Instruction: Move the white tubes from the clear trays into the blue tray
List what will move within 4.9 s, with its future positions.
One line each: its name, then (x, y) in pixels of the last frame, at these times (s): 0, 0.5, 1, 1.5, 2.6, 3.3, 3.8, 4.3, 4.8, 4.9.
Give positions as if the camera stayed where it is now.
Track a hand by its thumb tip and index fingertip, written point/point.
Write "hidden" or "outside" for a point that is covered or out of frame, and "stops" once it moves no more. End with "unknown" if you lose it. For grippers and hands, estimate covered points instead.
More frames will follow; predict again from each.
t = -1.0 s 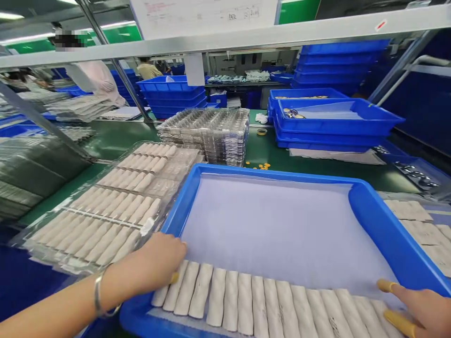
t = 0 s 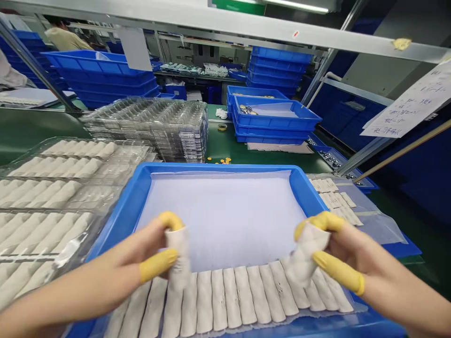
white quilted tube: (148, 282) (213, 243) (216, 250) (213, 243) (213, 248) (215, 247) (213, 246) (216, 243) stops
white quilted tube: (306, 254) (234, 238) (230, 240) (230, 244) (226, 243) (230, 242) (230, 239) (231, 237) (232, 241) (232, 242)
right hand: (314, 253)/(312, 249) (249, 245)/(246, 216) (234, 263)/(231, 222) (246, 248)/(234, 216) (247, 249)/(238, 214) (247, 247)/(238, 211) (247, 240)/(240, 211) (249, 240)/(241, 207) (246, 243)/(237, 210) (245, 243)/(238, 210)

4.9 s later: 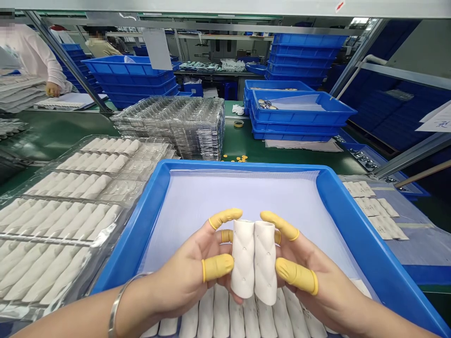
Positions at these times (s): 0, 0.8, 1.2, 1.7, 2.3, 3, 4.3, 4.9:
white quilted tube: (243, 259) (240, 260) (243, 276) (245, 283) (235, 241) (243, 265) (242, 265) (242, 261)
white quilted tube: (266, 263) (263, 265) (271, 273) (274, 280) (282, 248) (265, 270) (264, 263) (263, 263)
left hand: (240, 258)/(243, 216) (242, 269)/(247, 224) (244, 282)/(264, 262) (243, 286)/(266, 262) (243, 252)/(229, 239) (241, 277)/(241, 222) (236, 265)/(242, 219) (239, 255)/(242, 218)
right hand: (274, 259)/(263, 217) (275, 267)/(263, 224) (266, 278)/(264, 252) (271, 280)/(260, 264) (285, 260)/(295, 250) (280, 280)/(264, 225) (282, 261)/(270, 222) (277, 253)/(264, 220)

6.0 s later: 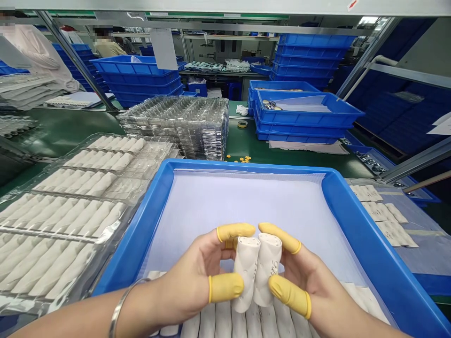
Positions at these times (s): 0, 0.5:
white quilted tube: (267, 269) (271, 285)
left hand: (249, 287)/(255, 234) (250, 290)/(272, 264)
right hand: (277, 274)/(263, 226) (266, 282)/(265, 268)

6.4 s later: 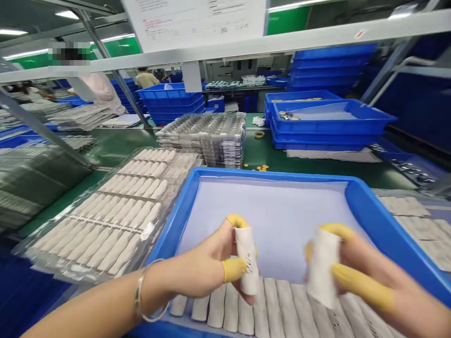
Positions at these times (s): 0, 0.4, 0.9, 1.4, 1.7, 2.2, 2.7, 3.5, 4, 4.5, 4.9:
white quilted tube: (247, 260) (279, 269) (274, 260) (274, 260) (275, 260) (276, 266) (278, 263) (273, 262) (277, 263) (274, 261) (274, 265)
white quilted tube: hidden (304, 273) (292, 260) (296, 263) (297, 269) (299, 273) (300, 269) (295, 270) (299, 267) (295, 265) (300, 280)
left hand: (257, 261)/(246, 246) (294, 275)/(275, 237) (285, 267)/(274, 231) (279, 266)/(273, 228) (276, 262)/(276, 226) (276, 268)/(276, 226) (275, 265)/(275, 225) (273, 269)/(273, 227) (275, 263)/(274, 226) (273, 258)/(274, 225) (274, 274)/(289, 247)

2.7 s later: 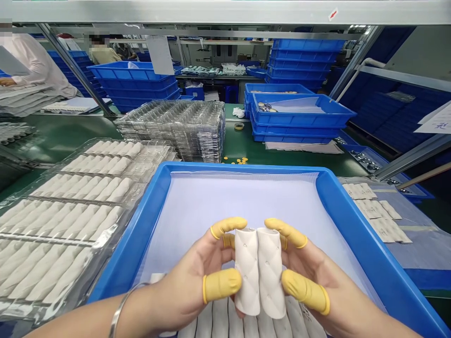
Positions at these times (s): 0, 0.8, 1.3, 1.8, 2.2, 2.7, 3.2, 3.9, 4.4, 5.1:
white quilted tube: (247, 271) (242, 270) (246, 270) (244, 267) (245, 270) (245, 278) (236, 244) (244, 265) (243, 271) (244, 270)
white quilted tube: (271, 273) (266, 275) (270, 272) (266, 268) (271, 284) (270, 276) (296, 267) (265, 269) (263, 276) (267, 271)
left hand: (243, 274)/(246, 225) (241, 280)/(245, 227) (243, 272)/(246, 225) (242, 266)/(246, 224) (246, 279)/(260, 250) (244, 287)/(267, 262) (241, 257)/(226, 240) (244, 283)/(238, 225) (241, 279)/(242, 228) (244, 291)/(243, 226)
right hand: (287, 268)/(268, 224) (282, 271)/(267, 227) (287, 262)/(268, 225) (280, 257)/(265, 224) (264, 283)/(260, 266) (268, 286)/(259, 261) (300, 275)/(313, 256) (274, 282)/(268, 228) (281, 278)/(265, 228) (283, 274)/(267, 223)

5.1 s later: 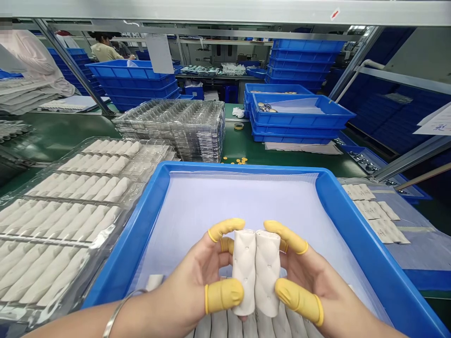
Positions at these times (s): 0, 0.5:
left hand: (244, 294)/(243, 227) (242, 286)/(243, 227)

